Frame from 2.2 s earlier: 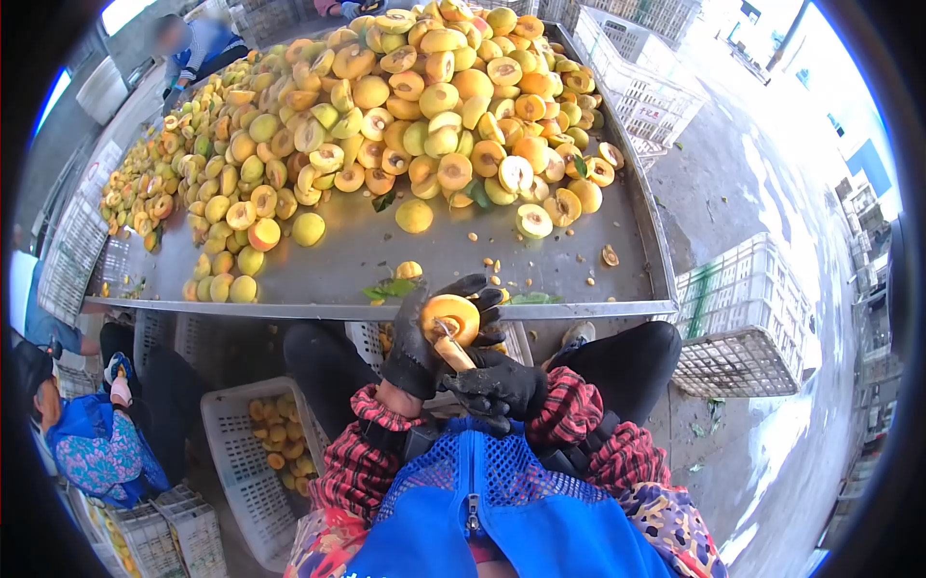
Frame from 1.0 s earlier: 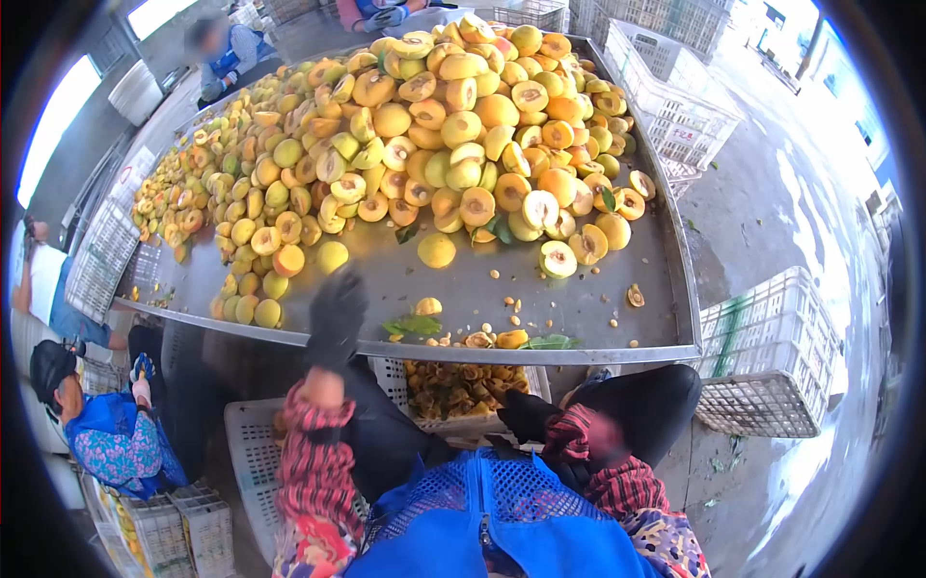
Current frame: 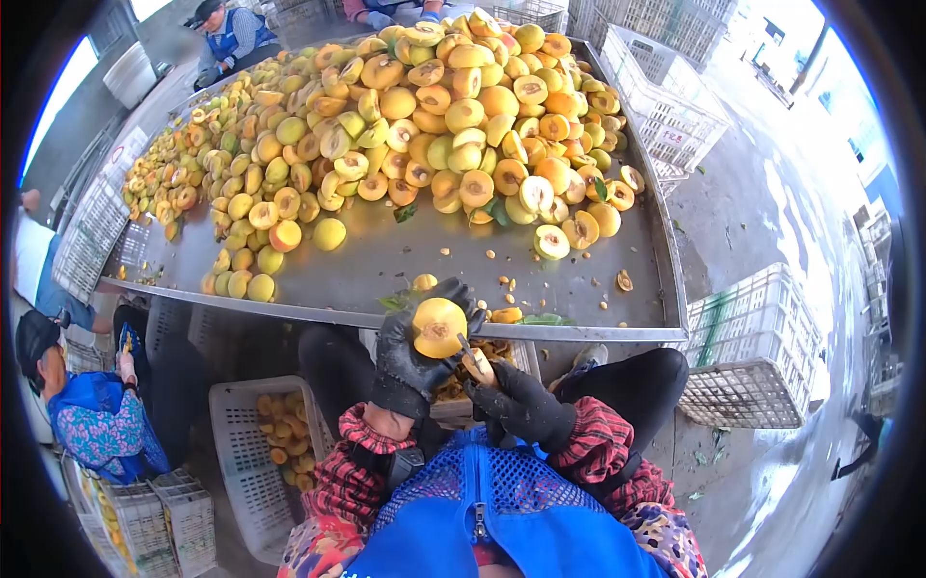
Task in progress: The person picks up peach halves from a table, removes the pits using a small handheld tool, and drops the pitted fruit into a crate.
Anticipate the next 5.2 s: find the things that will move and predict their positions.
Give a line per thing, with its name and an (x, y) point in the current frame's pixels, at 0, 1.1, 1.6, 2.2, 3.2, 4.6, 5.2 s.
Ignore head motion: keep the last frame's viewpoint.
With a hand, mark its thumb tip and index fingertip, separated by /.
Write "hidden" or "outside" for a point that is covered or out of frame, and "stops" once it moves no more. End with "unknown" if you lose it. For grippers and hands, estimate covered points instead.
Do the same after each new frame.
small wooden-handled pitting tool: (477, 363) (457, 359) (458, 366) (452, 370) (475, 373) (492, 356) (469, 339)
yellow peach half: (438, 327) (449, 342) (443, 348) (446, 347) (469, 343) hidden hidden
greenish-yellow peach half: (330, 234) (330, 234) (330, 234) (330, 234) (330, 234) (357, 257) (436, 330)
left hand: (410, 302)/(450, 283) (422, 316)/(452, 308) (435, 313)/(469, 312) (453, 331)/(466, 315) (453, 312)/(486, 310) (323, 235)/(374, 225) (428, 297)/(465, 287)
right hand: (475, 393)/(470, 385) (468, 388)/(459, 348) (465, 397)/(471, 377) (453, 401)/(458, 390) (479, 401)/(465, 404) (490, 379)/(489, 381) (472, 373)/(479, 354)

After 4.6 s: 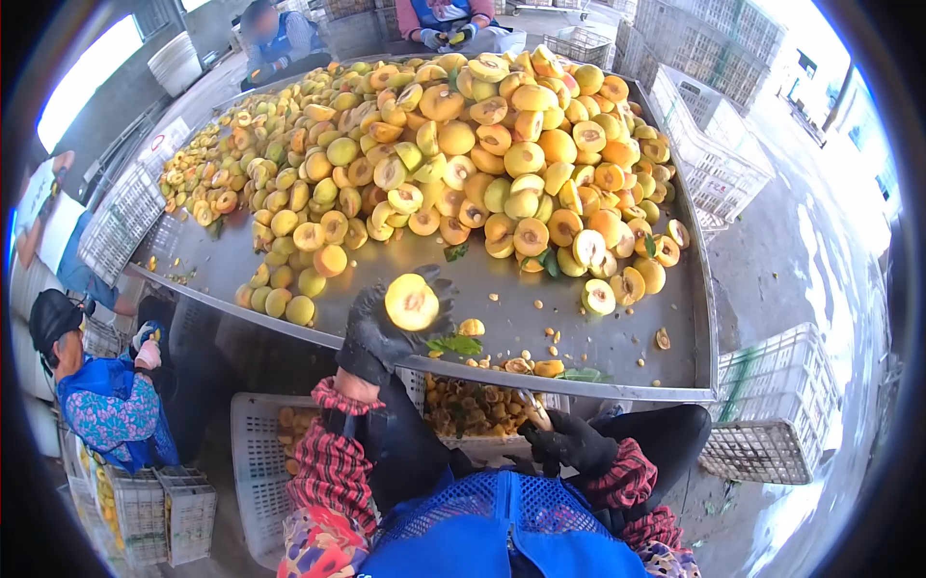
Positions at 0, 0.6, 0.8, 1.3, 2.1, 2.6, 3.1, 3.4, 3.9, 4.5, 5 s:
small wooden-handled pitting tool: (535, 412) (519, 398) (516, 399) (500, 400) (493, 404) (489, 406) (491, 406) (501, 410) (541, 413) (555, 426) (582, 421)
greenish-yellow peach half: (411, 302) (486, 385) (488, 386) (483, 385) (480, 375) (481, 380) (485, 374) (487, 376) (328, 401) hidden hidden
orange peach half: (531, 237) (531, 237) (531, 237) (531, 237) (531, 237) (531, 237) (531, 237) (531, 237) (531, 237) (528, 261) (525, 283)
left hand: (379, 278)/(431, 272) (485, 356)/(521, 348) (500, 366)/(520, 356) (491, 370)/(499, 363) (480, 357)/(488, 350) (488, 377)/(492, 365) (487, 370)/(497, 345) (469, 353)/(499, 337) (310, 384)/(323, 369) (550, 229)/(509, 192) (532, 279)/(535, 267)
right hand: (532, 434)/(529, 434) (518, 431)/(526, 413) (517, 431)/(520, 397) (504, 435)/(499, 397) (485, 439)/(490, 427) (486, 445)/(490, 433) (488, 434)/(475, 433) (499, 429)/(481, 434) (528, 431)/(527, 430) (548, 442)/(542, 438) (571, 443)/(562, 440)

